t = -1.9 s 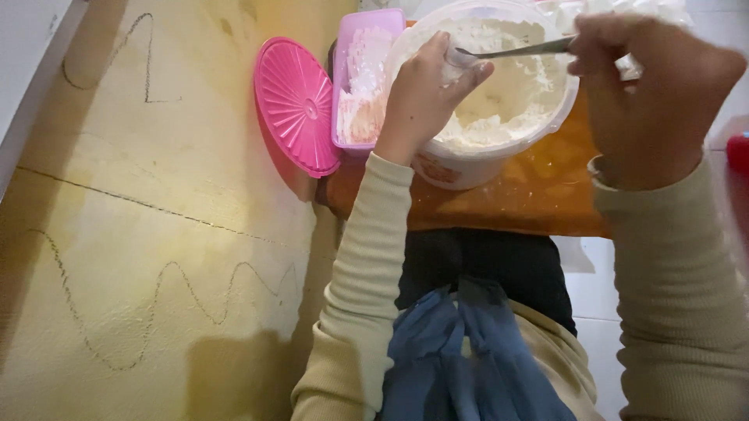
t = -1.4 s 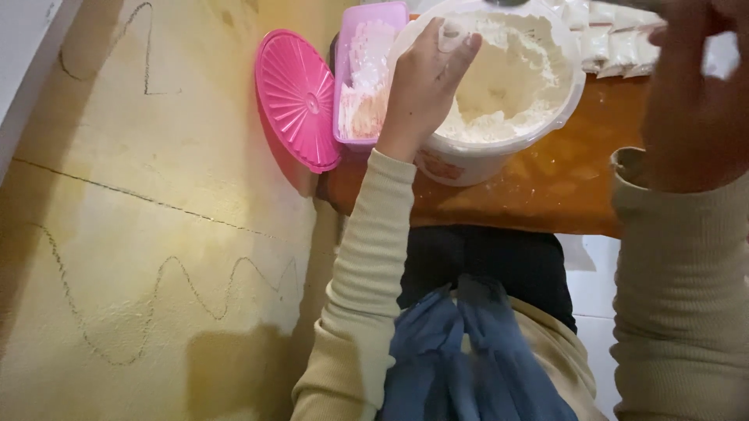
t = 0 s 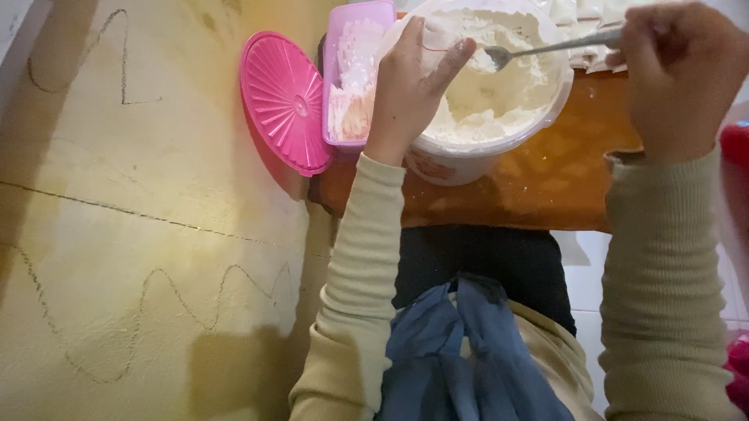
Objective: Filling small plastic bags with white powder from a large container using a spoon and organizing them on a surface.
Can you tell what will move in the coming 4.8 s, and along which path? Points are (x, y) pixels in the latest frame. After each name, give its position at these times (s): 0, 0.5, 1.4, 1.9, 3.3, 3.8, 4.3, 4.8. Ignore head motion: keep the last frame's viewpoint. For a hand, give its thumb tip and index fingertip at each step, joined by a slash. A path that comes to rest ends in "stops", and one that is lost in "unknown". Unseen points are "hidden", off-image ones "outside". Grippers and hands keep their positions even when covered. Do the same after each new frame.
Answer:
metal spoon: (556, 47) (573, 64) (548, 44) (527, 59) (465, 86) (472, 78) stops
small clear zip bag with red strip: (439, 39) (443, 40) (460, 57) (456, 55) (451, 44) stops
left hand: (470, 46)/(445, 51) (474, 49)/(445, 54) (487, 71)/(452, 49) (483, 55)/(452, 53) (476, 47)/(440, 27) (486, 55)/(449, 58) (486, 56)/(447, 59) (484, 56)/(444, 64)
right hand: (632, 24)/(633, 27) (651, 54)/(653, 56) (628, 20)/(641, 34) (582, 51)/(594, 74) (487, 61)/(486, 64) (489, 50)/(491, 50) stops

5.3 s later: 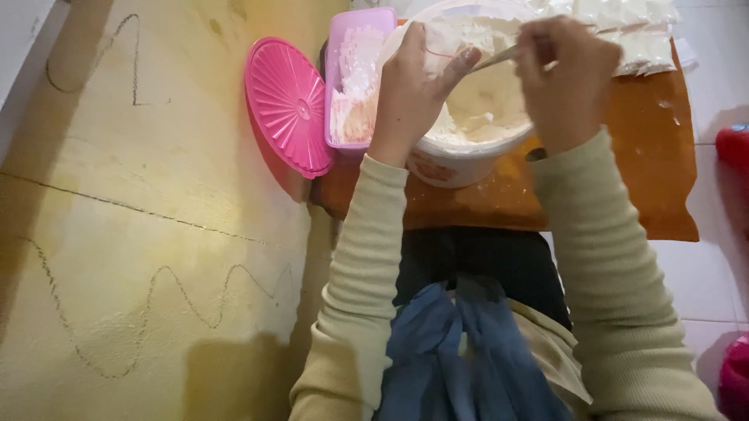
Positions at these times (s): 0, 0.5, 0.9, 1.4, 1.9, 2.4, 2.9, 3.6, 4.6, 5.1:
metal spoon: (496, 57) (559, 64) (566, 72) (569, 71) (572, 66) (532, 9) (506, 44) (515, 59) (525, 55) (575, 32)
small clear zip bag with red strip: (441, 43) (441, 40) (444, 42) (443, 46) (445, 48) (448, 52) (442, 51) (444, 43) (447, 48) (458, 60)
left hand: (476, 53)/(439, 58) (470, 48)/(436, 61) (473, 50)/(436, 63) (475, 52)/(440, 62) (475, 55)/(445, 60) (482, 62)/(445, 55) (481, 56)/(447, 56) (469, 48)/(443, 29) (483, 56)/(448, 49) (491, 74)/(450, 63)
right hand: (523, 39)/(522, 33) (634, 38)/(635, 44) (645, 62)/(647, 61) (645, 58)/(646, 59) (648, 58)/(653, 52) outside (545, 2)/(559, 30) (560, 28)/(560, 31) (580, 20)/(579, 17) outside/(670, 22)

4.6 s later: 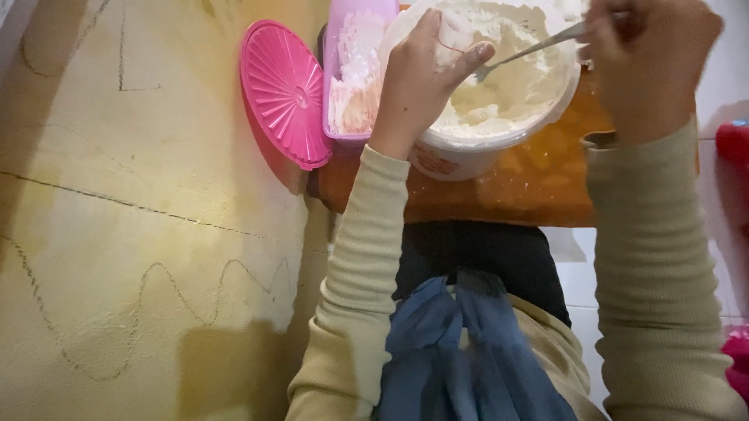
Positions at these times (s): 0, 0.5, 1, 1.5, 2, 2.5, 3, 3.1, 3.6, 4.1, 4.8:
metal spoon: (534, 49) (584, 26) (543, 18) (518, 38) (578, 4) (471, 79) (471, 83) (471, 83) (472, 83) (474, 81) (520, 46)
small clear zip bag with red strip: (454, 40) (465, 53) (469, 55) (453, 50) (454, 35) stops
left hand: (492, 50)/(454, 41) (498, 68)/(455, 56) (501, 76)/(463, 48) (496, 63)/(457, 50) (470, 39)/(458, 31) (496, 51)/(455, 42) (496, 53)/(456, 39) (497, 53)/(456, 41) (497, 53)/(457, 43) (498, 54)/(458, 42) (493, 47)/(454, 46)
right hand: (591, 13)/(591, 10) outside/(682, 18) outside/(645, 7) outside/(575, 30) outside/(673, 36) (496, 49)/(494, 43) (488, 49)/(500, 54) (488, 50)/(500, 56) (493, 51)/(499, 49) (493, 50)/(500, 52) (559, 14)/(561, 14)

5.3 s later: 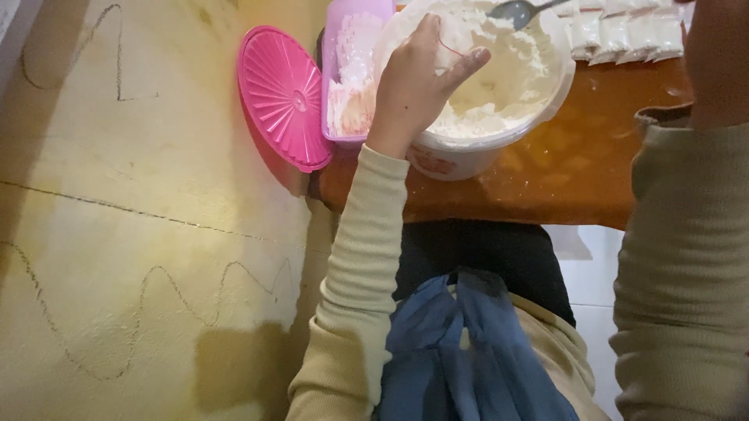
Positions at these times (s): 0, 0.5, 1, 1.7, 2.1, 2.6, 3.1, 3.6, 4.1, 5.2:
metal spoon: (519, 31) (525, 18) (532, 2) (475, 65) (470, 79) (506, 40) (558, 61) (566, 62) (540, 3) (561, 27)
left hand: (487, 55)/(446, 45) (489, 53)/(448, 48) (475, 42)/(447, 36) (489, 48)/(447, 42) (486, 47)/(447, 46) (487, 47)/(448, 41) (484, 49)/(446, 49) (486, 53)/(447, 48) (489, 65)/(446, 34) (474, 42)/(448, 26)

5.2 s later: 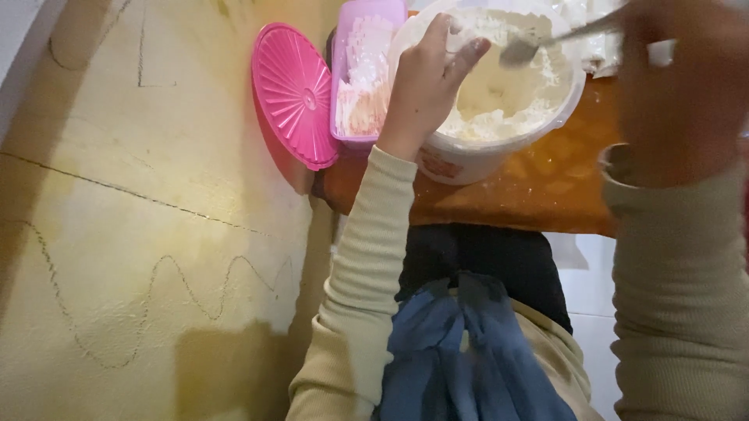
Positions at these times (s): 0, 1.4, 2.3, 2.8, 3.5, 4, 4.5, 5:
metal spoon: (570, 34) (496, 99) stops
small clear zip bag with red strip: (460, 39) (464, 42) (468, 30) (480, 45) (478, 38) (478, 38) (477, 46) (477, 36)
left hand: (486, 46)/(459, 30) (493, 46)/(463, 36) (476, 68)/(456, 3) (461, 36)/(458, 16) (463, 37)/(463, 43) (461, 36)/(460, 37) (459, 37)/(459, 36) (454, 37)/(457, 33)
right hand: (638, 9)/(643, 7) (502, 59)/(504, 42) (481, 42)/(486, 39) (503, 44)/(505, 41) (495, 51)/(495, 53) (495, 50)/(496, 49) (501, 45)/(502, 48) (501, 43)/(506, 44)

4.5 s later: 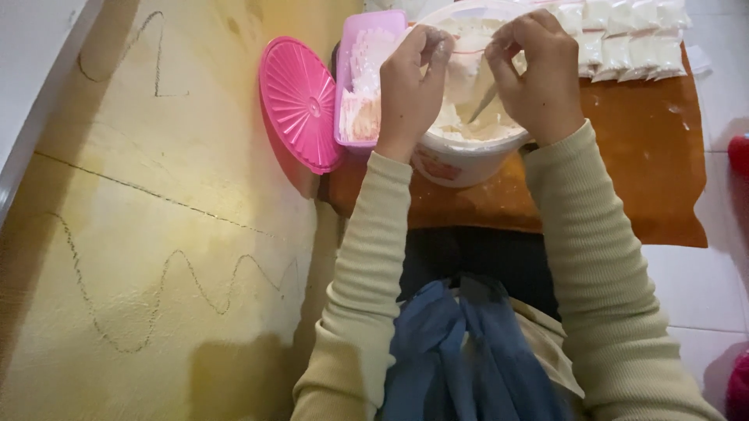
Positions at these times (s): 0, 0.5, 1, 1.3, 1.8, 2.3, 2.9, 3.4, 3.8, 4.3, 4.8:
left hand: (448, 48)/(449, 48) (444, 49)/(447, 45) (451, 50)/(456, 52) (455, 50)/(457, 53) (457, 53)/(459, 54) (464, 58)/(464, 57) (468, 71)/(467, 53) (466, 79)/(465, 54) (459, 71)/(450, 44) (456, 65)/(440, 42) (452, 63)/(437, 45)
right hand: (489, 56)/(490, 58) (490, 54)/(493, 54) (481, 67)/(492, 42) (483, 71)/(493, 38) (483, 74)/(495, 42) (484, 76)/(494, 46) (486, 75)/(497, 49) (479, 77)/(493, 56) (484, 72)/(495, 51) (498, 62)/(511, 44) (496, 62)/(510, 44)

